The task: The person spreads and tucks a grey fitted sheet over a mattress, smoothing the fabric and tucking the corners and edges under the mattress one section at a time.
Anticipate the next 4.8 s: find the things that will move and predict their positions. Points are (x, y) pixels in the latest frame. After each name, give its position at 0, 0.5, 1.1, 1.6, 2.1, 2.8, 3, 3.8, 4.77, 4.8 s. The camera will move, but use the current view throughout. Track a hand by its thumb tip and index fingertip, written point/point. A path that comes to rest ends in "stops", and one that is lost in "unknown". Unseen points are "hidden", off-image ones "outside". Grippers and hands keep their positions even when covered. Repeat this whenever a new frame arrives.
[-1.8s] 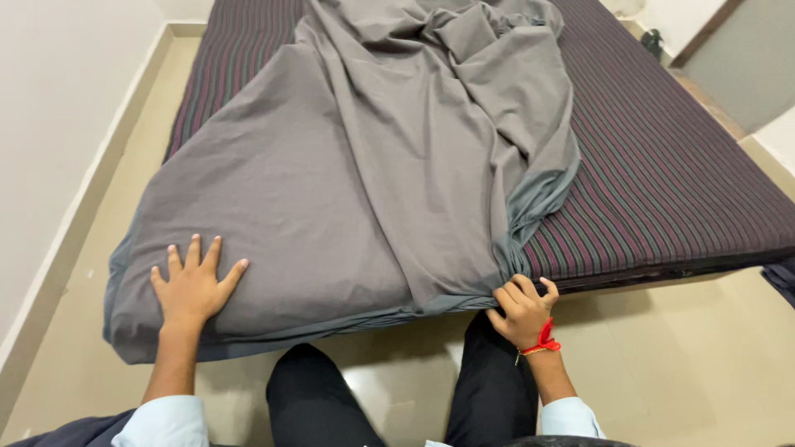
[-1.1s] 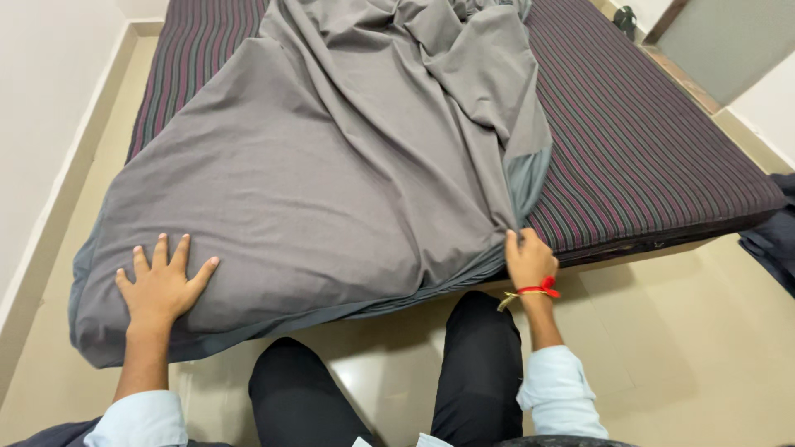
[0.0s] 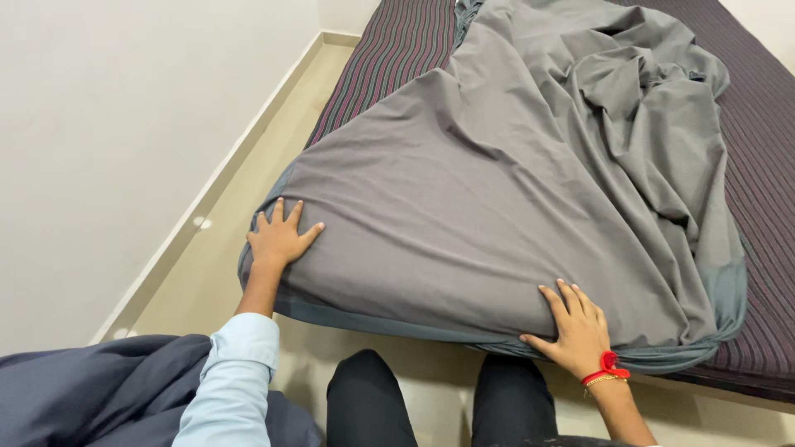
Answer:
grey fitted sheet: (522, 180) (508, 173) (479, 122) (500, 113) (492, 118) (471, 105) (471, 100) (458, 105) (512, 168) (513, 170)
left hand: (321, 227)/(297, 202) (322, 228)/(302, 201) (323, 163)/(302, 129) (371, 155)/(360, 147) (290, 117)/(283, 120) (316, 121)/(311, 127) (346, 113)/(340, 114) (292, 196)/(281, 207) (274, 272)/(269, 270) (271, 272)/(263, 270)
right hand: (522, 338)/(543, 285) (512, 345)/(513, 279) (397, 124)/(375, 94) (417, 138)/(439, 145) (374, 91)/(374, 95) (384, 106)/(395, 103) (375, 124)/(394, 102) (376, 117)/(390, 95) (525, 280)/(534, 254) (527, 281)/(535, 256)

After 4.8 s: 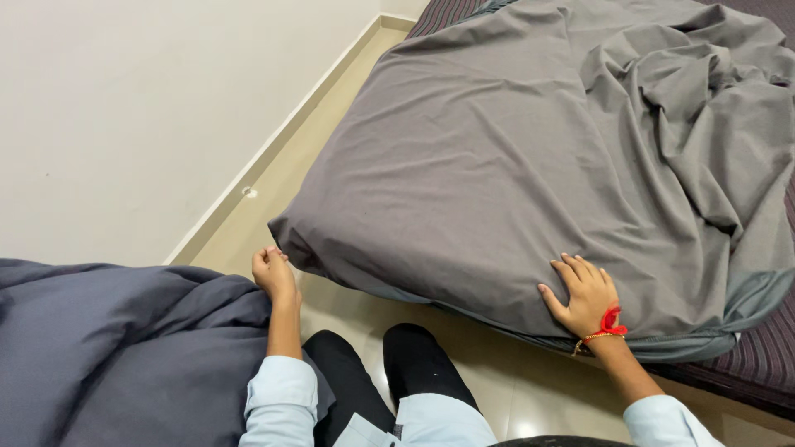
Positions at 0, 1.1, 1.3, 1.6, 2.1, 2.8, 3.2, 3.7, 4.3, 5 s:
grey fitted sheet: (544, 168) (520, 178) (513, 176) (549, 183) (554, 180) (571, 184) (586, 182) (558, 181) (526, 165) (518, 174)
left hand: (286, 245)/(280, 243) (517, 265)/(507, 230) (518, 267)/(508, 232) (515, 267)/(509, 230) (515, 268)/(511, 232) (505, 270)/(503, 235) (432, 263)/(421, 228) (265, 239)/(262, 238) (274, 175)/(276, 182) (255, 242)/(264, 235)
right hand: (543, 286)/(556, 261) (723, 391)/(744, 385) outside (744, 415)/(794, 409) outside (698, 323)/(720, 299) (704, 321)/(735, 293) (460, 371)/(451, 346) (411, 245)/(430, 217) (409, 222)/(433, 195)

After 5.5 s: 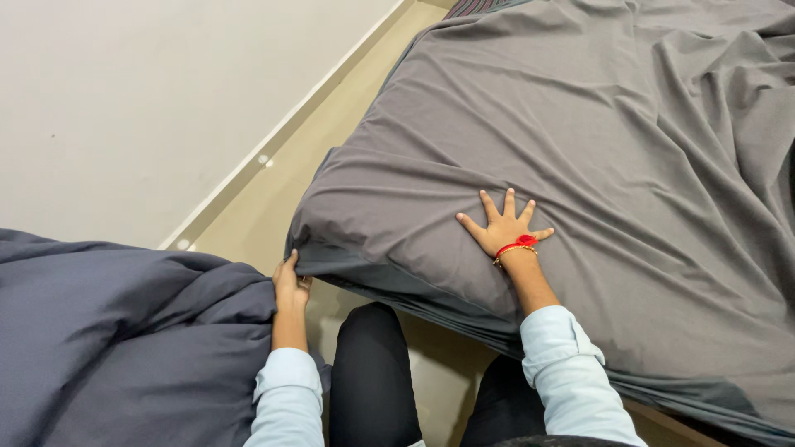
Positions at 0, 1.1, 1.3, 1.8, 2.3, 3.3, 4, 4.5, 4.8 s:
grey fitted sheet: (578, 174) (592, 179) (591, 175) (592, 173) (596, 168) (596, 146) (591, 160) (588, 142) (591, 157)
left hand: (299, 251)/(298, 249) (285, 218)/(317, 204) (289, 215)/(320, 205) (324, 201)/(302, 195) (344, 179)/(336, 179) (374, 97)/(368, 99) (418, 144)/(410, 114) (395, 135)/(391, 109) (358, 165)/(354, 145)
right hand: (457, 219)/(483, 193) (459, 290)/(439, 272) (460, 288)/(438, 264) (471, 286)/(441, 274) (479, 287)/(486, 269) (500, 246)/(516, 216) (514, 169)/(527, 158) (503, 171)/(528, 148) (511, 171)/(539, 148)

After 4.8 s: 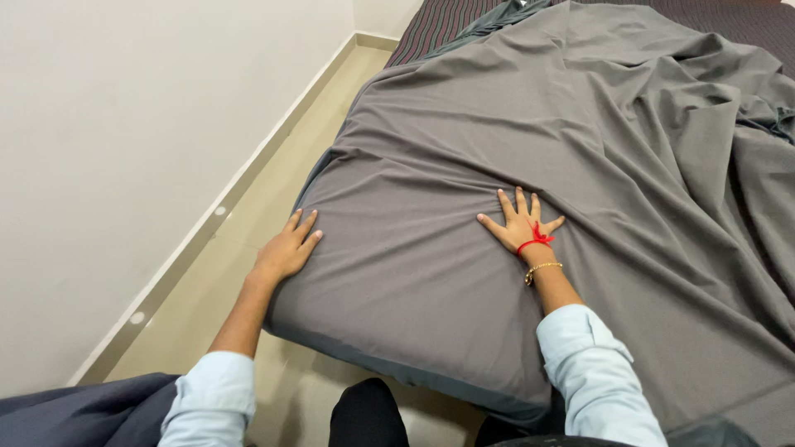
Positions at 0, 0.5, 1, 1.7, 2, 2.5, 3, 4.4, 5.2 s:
grey fitted sheet: (553, 199) (548, 211) (563, 226) (576, 238) (581, 235) (577, 230) (565, 236) (552, 227) (553, 241)
left hand: (319, 234)/(313, 212) (382, 263)/(366, 234) (415, 291)/(405, 251) (393, 274)/(378, 272) (431, 389)/(414, 378) (444, 371)/(450, 358) (438, 375)/(432, 383) (251, 288)/(255, 287) (445, 358)/(436, 324)
right hand: (477, 219)/(501, 191) (503, 354)/(513, 308) (622, 389)/(640, 353) outside/(567, 440) outside/(573, 445) (579, 419)/(570, 405) (588, 445)/(570, 435) (494, 407)/(500, 346) outside/(683, 411)

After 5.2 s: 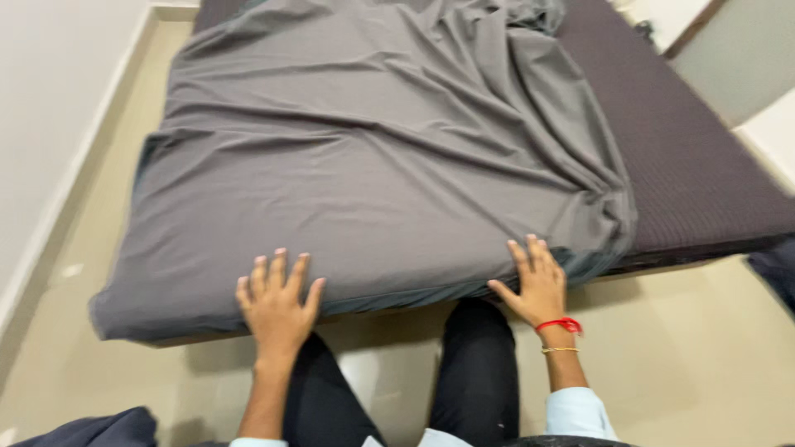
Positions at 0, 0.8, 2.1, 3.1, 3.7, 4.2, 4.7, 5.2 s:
grey fitted sheet: (373, 143) (380, 133) (406, 129) (387, 131) (403, 131) (382, 135) (384, 140) (397, 138)
left hand: (320, 279)/(302, 254) (443, 242)/(421, 208) (426, 258)/(412, 217) (304, 249)/(296, 213) (190, 209)/(180, 196) (115, 270)/(126, 278) (235, 264)/(212, 237) (224, 258)/(220, 254)
right hand: (488, 283)/(512, 239) (586, 237)/(609, 236) (540, 221)/(552, 195) (386, 204)/(391, 170) (389, 204)/(393, 170) (389, 194)/(394, 162) (387, 198)/(404, 177) (440, 309)/(435, 254)

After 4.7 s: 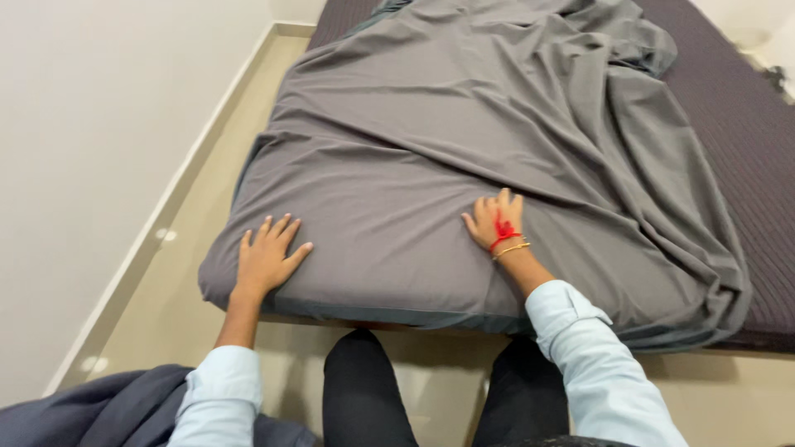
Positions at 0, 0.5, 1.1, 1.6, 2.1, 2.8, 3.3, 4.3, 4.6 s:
grey fitted sheet: (472, 161) (486, 162) (490, 163) (492, 166) (490, 163) (493, 163) (487, 165) (482, 174) (465, 163)
left hand: (312, 247)/(298, 219) (308, 239)/(305, 236) (384, 319)/(389, 316) (389, 321)/(396, 312) (393, 311)/(392, 312) (331, 315)/(314, 309) (214, 291)/(200, 287) (361, 256)/(347, 229) (412, 251)/(396, 230)
right hand: (459, 217)/(480, 200) (493, 337)/(501, 281) (539, 347)/(522, 331) (572, 349)/(543, 327) (563, 334)/(552, 343) (575, 333)/(557, 324) (462, 334)/(475, 288) (529, 314)/(556, 281) (680, 305)/(728, 307)

